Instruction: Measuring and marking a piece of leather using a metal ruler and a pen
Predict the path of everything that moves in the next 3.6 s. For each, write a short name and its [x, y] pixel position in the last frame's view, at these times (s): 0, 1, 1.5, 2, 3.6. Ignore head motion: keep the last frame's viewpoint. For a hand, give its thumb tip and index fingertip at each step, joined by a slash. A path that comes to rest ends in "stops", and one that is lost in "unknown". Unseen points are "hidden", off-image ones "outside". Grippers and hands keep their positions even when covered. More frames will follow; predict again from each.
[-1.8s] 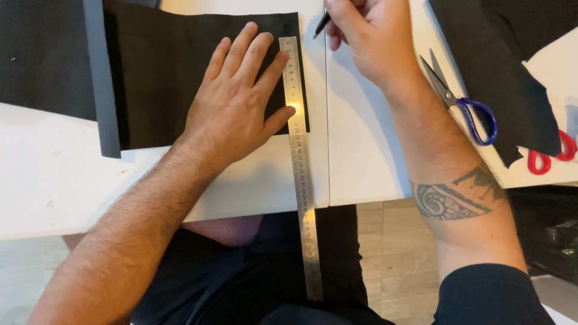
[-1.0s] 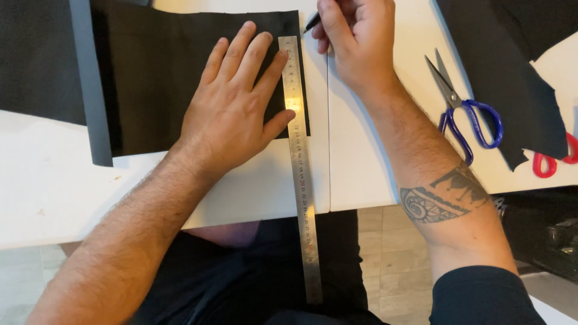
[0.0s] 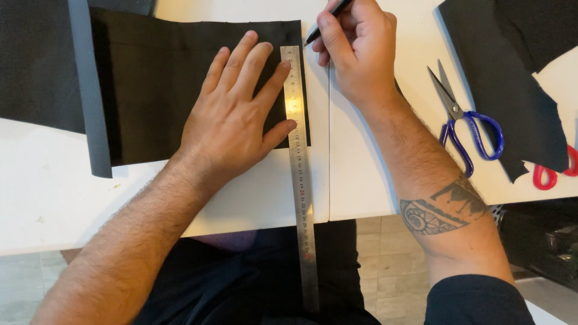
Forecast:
black pen: [337, 10] [318, 26] [307, 37] [304, 47] hidden
right hand: [325, 12]/[325, 19] [313, 20]/[320, 41] [310, 23]/[312, 33] [308, 30]/[318, 43] [318, 43]/[322, 62]

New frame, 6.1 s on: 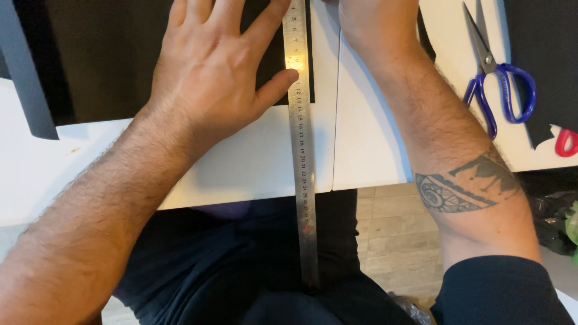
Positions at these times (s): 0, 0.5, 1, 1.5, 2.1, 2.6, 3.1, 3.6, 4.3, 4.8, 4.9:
metal ruler: [302, 128] [299, 137] [402, 129] [341, 192] [349, 202] [346, 202] [346, 200] [346, 201] [349, 202] [346, 206] [343, 203]
black pen: hidden [356, 262] [430, 276] [409, 296] [408, 303] [407, 303] [407, 305] [406, 305] [406, 309] [403, 308] [400, 307]
rectangular black leather piece: [161, 50] [161, 50] [192, 43] [239, 55] [254, 90] [254, 90] [254, 90] [254, 90] [254, 90] [242, 90] [237, 87]
left hand: [296, 72]/outside [293, 75]/outside [291, 117]/[300, 29] [251, 150]/[301, 92] [333, 205]/[311, 158] [327, 201]/[312, 158] [324, 198]/[312, 158] [321, 198]/[312, 158] [321, 199]/[314, 160] [319, 209]/[307, 162] [323, 210]/[307, 161]

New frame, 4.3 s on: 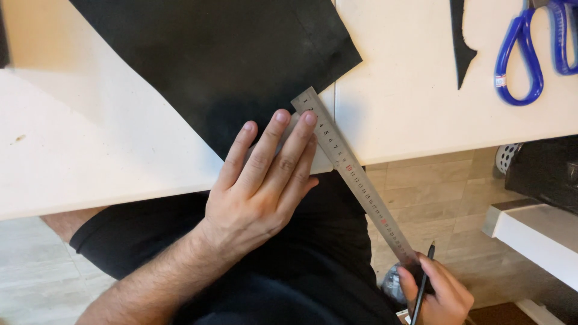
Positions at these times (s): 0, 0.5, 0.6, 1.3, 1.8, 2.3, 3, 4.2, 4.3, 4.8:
rectangular black leather piece: [224, 50] [214, 50] [208, 44] stops
left hand: [322, 182]/[313, 134] [319, 195]/[304, 138] [324, 196]/[304, 137] [335, 178]/[317, 125] [331, 176]/[320, 125] [315, 159]/[317, 127] [312, 146]/[316, 125] [313, 139]/[316, 124] stops
right hand: [400, 263]/[414, 255] [398, 268]/[411, 260] [395, 267]/[409, 259] [395, 270]/[412, 260] [397, 272]/[410, 262] stops

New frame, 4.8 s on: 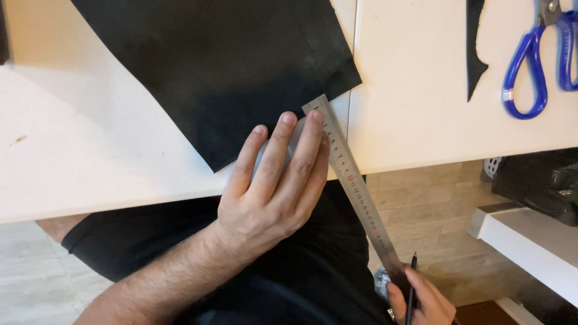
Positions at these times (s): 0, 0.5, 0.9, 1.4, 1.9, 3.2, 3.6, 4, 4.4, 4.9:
metal ruler: [356, 190] [369, 209] [379, 225] [365, 208] [366, 204] [366, 204] [365, 202] [365, 201] stops
black pen: [411, 294] [500, 284] [506, 140] [391, 264] stops
left hand: [320, 152]/[322, 139] [322, 158]/[326, 135] [335, 189]/[329, 139] [329, 188]/[325, 138] [338, 194]/[329, 135] [326, 174]/[328, 137] [328, 166]/[329, 135] [321, 159]/[327, 134] stops
right hand: [390, 282]/[401, 266] [502, 288]/[479, 235] [402, 136]/[381, 122] [358, 246]/[384, 218] [367, 238]/[385, 218] stops

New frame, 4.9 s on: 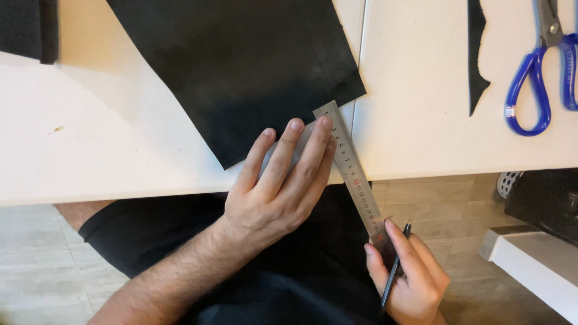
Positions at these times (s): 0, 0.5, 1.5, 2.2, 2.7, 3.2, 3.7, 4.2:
metal ruler: [366, 204] [366, 204] [367, 201] [366, 201] [364, 203] [358, 192] stops
black pen: [395, 267] [395, 268] [397, 266] [400, 271] [484, 83] [449, 71] [442, 71] [420, 84]
left hand: [327, 160]/[333, 140] [321, 163]/[332, 136] [328, 158]/[332, 137] [327, 153]/[331, 136] [326, 162]/[334, 133] [323, 166]/[335, 133] stops
right hand: [372, 245]/[389, 225] [372, 246]/[389, 225] [375, 244]/[390, 225] [383, 250]/[399, 222] [383, 97]/[379, 91] [339, 91]/[353, 90] [333, 93]/[347, 93] [323, 108]/[333, 99]

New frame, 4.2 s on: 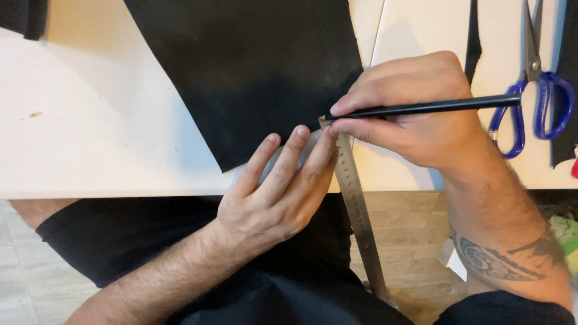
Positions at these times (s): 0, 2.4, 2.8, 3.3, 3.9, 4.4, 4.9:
metal ruler: [356, 209] [408, 192] [359, 223] stops
black pen: [426, 107] [417, 269] [387, 294] stops
right hand: [329, 120]/[339, 113] [397, 237]/[418, 222] [367, 254]/[381, 240] stops

